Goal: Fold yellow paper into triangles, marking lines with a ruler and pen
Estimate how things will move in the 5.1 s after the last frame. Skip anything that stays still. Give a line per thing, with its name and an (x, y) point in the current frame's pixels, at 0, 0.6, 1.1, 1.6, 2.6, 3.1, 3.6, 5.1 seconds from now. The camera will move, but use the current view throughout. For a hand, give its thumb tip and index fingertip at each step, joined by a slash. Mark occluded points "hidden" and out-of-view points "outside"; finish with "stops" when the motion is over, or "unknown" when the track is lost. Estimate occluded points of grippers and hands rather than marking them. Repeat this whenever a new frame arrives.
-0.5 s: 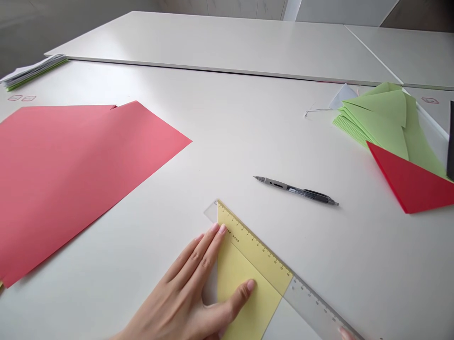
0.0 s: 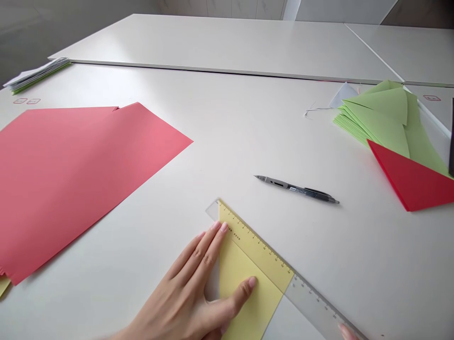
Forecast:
yellow folded paper: (248, 277) (247, 274) (245, 271) (251, 275) (266, 285) (267, 316) (292, 314) (309, 252)
clear plastic ruler: (292, 282) (297, 278) (296, 275) (287, 273) (421, 238) stops

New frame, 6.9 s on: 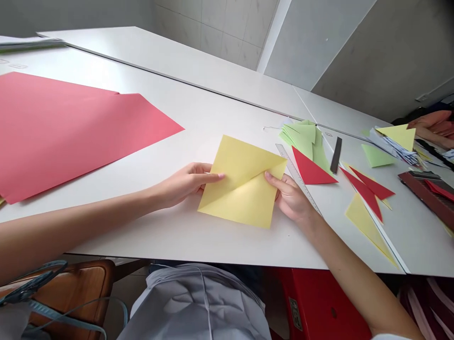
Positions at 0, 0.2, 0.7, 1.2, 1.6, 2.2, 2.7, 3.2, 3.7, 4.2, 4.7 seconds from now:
yellow folded paper: (243, 181) (243, 179) (240, 184) (235, 183) (233, 187) (238, 186) (227, 176) (221, 178) (226, 203) (227, 205) (227, 211)
left hand: (230, 178)/(232, 185) (232, 177)/(233, 184) (230, 175)/(235, 182) (228, 173)/(234, 180) (231, 181)/(231, 191) (228, 184)/(216, 195) (207, 149)/(205, 161) (198, 145)/(207, 151) (216, 159)/(225, 150) (213, 155)/(222, 160) (217, 161)/(218, 169)
right hand: (265, 173)/(257, 167) (267, 170)/(258, 166) (264, 170)/(254, 167) (258, 174)/(248, 170) (256, 175)/(247, 172) (261, 176)/(255, 173) (267, 183)/(265, 186) (258, 196)/(245, 193) (242, 197)/(234, 199) (241, 199)/(234, 207) (241, 199)/(230, 208)

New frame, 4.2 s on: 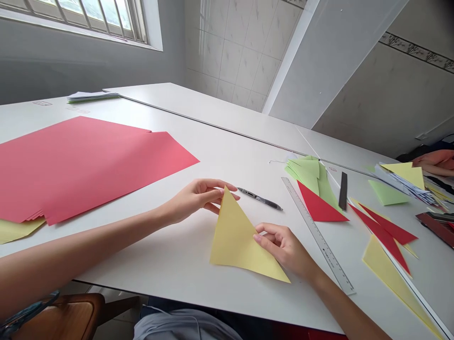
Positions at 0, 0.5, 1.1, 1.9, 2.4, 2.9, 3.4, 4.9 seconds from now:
yellow folded paper: (240, 241) (240, 248) (224, 236) (246, 226) (245, 222) (259, 204) (258, 200) (250, 207)
left hand: (230, 190)/(237, 193) (234, 196)/(234, 203) (220, 188)/(214, 196) (229, 189)/(221, 196) (229, 185)/(223, 194) (245, 210)/(243, 213) (244, 211)/(238, 215) (255, 229)/(248, 239)
right hand: (254, 235)/(246, 243) (254, 235)/(242, 243) (246, 265)/(242, 229) (263, 219)/(250, 216) (271, 210)/(258, 218) (293, 204)/(274, 212) (293, 202)/(279, 201) (254, 224)/(254, 251)

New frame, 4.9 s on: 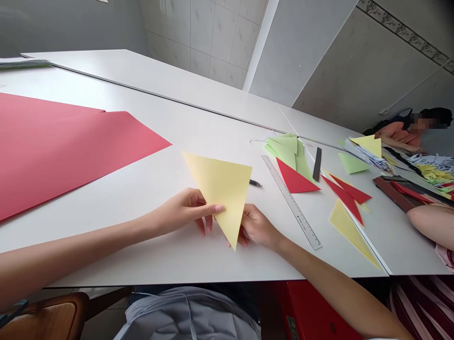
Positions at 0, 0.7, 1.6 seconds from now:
yellow folded paper: (223, 189) (212, 178) (217, 204)
left hand: (227, 209)/(223, 219) (216, 190)/(210, 203) (214, 222)/(233, 207)
right hand: (227, 205)/(231, 230) (222, 214)/(226, 223) (236, 229)/(248, 240)

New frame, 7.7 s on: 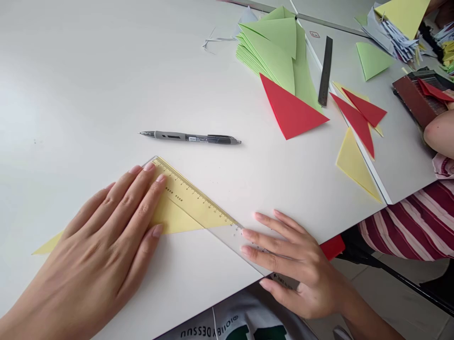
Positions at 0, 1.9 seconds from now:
yellow folded paper: (162, 208) (148, 229)
clear plastic ruler: (220, 228) (305, 148)
left hand: (154, 232)/(168, 183) (145, 237)/(134, 195)
right hand: (268, 274)/(244, 253) (314, 198)/(314, 170)

